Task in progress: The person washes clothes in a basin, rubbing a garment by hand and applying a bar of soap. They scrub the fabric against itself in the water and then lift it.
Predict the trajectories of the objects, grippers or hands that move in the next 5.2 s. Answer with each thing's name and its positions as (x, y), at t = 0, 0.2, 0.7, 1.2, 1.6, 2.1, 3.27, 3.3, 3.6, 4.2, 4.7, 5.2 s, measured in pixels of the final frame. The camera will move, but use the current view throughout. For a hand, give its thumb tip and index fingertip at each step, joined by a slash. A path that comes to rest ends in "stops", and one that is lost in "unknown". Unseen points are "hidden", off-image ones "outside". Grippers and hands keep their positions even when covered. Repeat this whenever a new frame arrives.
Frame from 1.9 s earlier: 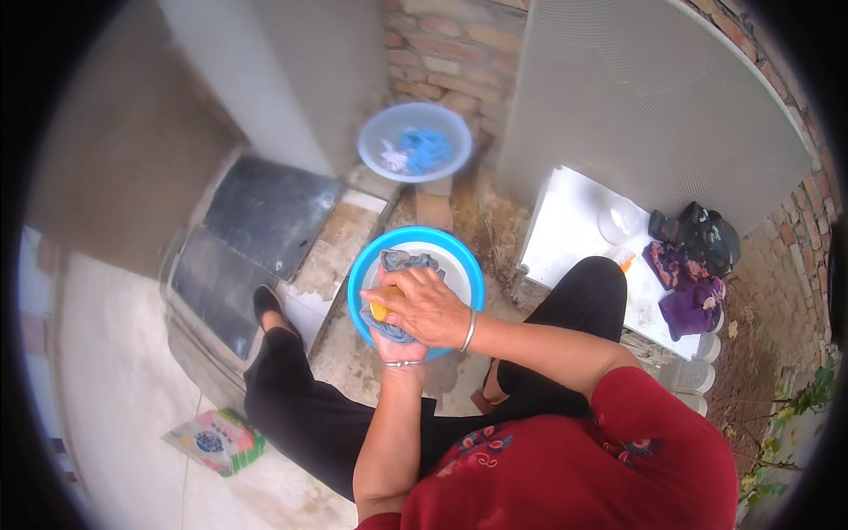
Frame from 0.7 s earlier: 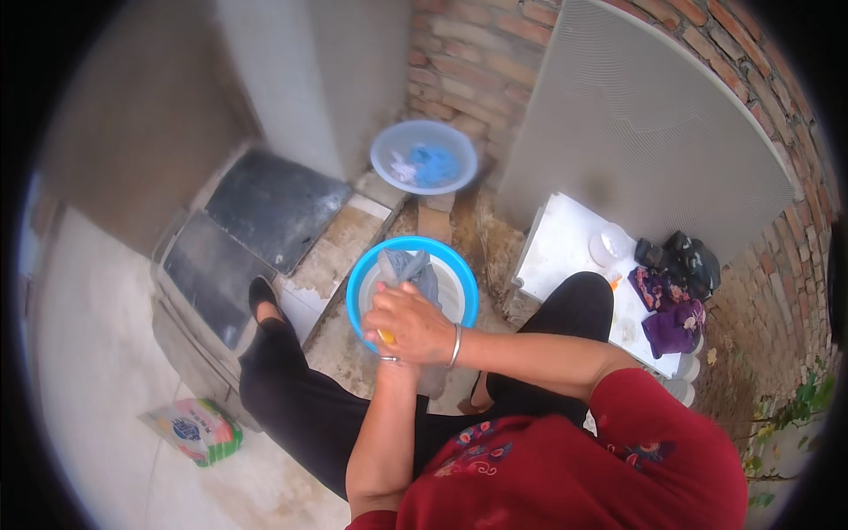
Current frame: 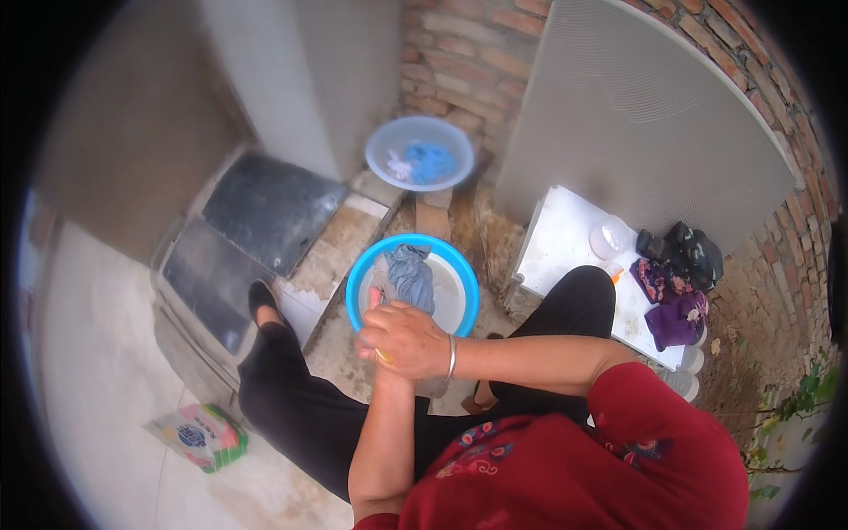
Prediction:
grey-blue garment: (409, 278) (429, 290) (424, 278) (422, 279) (409, 291) (426, 301) (428, 276) (430, 280) (423, 267) (417, 273) (418, 281) (428, 267)
yellow soap bar: (384, 355) (410, 241) (436, 216) (474, 249) (447, 275) (397, 257) hidden hidden hidden (469, 255) (463, 268) (474, 278)
left hand: (385, 294)/(395, 277) (398, 279)/(415, 264) (388, 279)/(408, 258) (364, 285)/(396, 264) (361, 281)/(391, 255) (391, 277)/(413, 256) (394, 282)/(411, 262) (394, 284)/(411, 265) (392, 294)/(406, 275) (375, 272)/(404, 252) (383, 271)/(404, 257) (431, 280)/(394, 260)
right hand: (374, 322)/(377, 316) (393, 254)/(397, 249) (417, 216)/(415, 214) (440, 229)/(435, 226) (417, 263)/(415, 258) (382, 267)/(390, 262) (381, 296)/(379, 293) (379, 306)/(377, 303) (380, 291)/(379, 288) (432, 243)/(427, 244) (429, 271)/(425, 263) (440, 255)/(441, 255)

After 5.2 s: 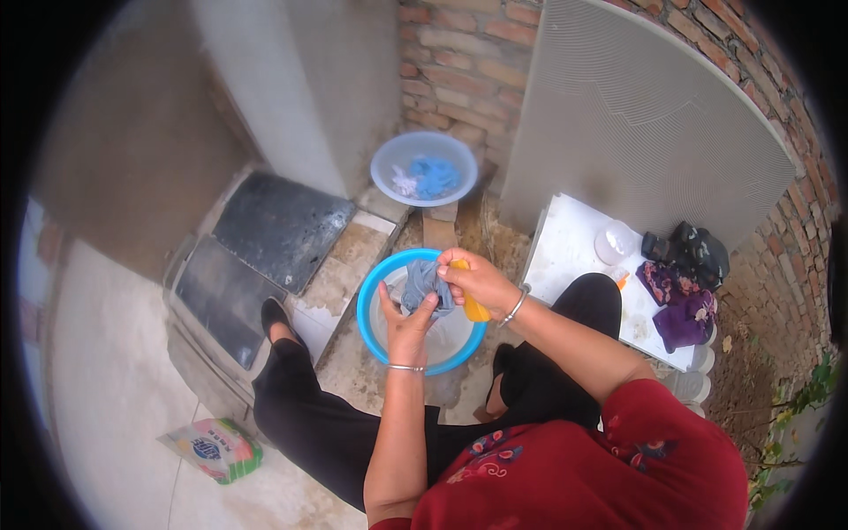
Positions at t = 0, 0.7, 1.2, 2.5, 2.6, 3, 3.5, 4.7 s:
grey-blue garment: (425, 286) (425, 317) (430, 315) (419, 301) (425, 303) (405, 305) (389, 311) (442, 314)
yellow soap bar: (470, 294) (473, 307) (471, 304) (477, 309) (479, 309) (481, 319) (481, 327) (481, 326)
left hand: (429, 299)/(393, 280) (378, 298)/(386, 284) (402, 295)/(409, 292) (396, 296)/(383, 268) (416, 302)/(392, 267) (384, 296)/(364, 268) (351, 301)/(335, 281) (431, 301)/(436, 302)
right hand: (436, 274)/(437, 273) (439, 287)/(443, 288) (437, 286)/(440, 285) (450, 285)/(446, 274) (450, 284)/(446, 275) (449, 304)/(446, 302) (446, 321)/(440, 318) (457, 292)/(439, 282)

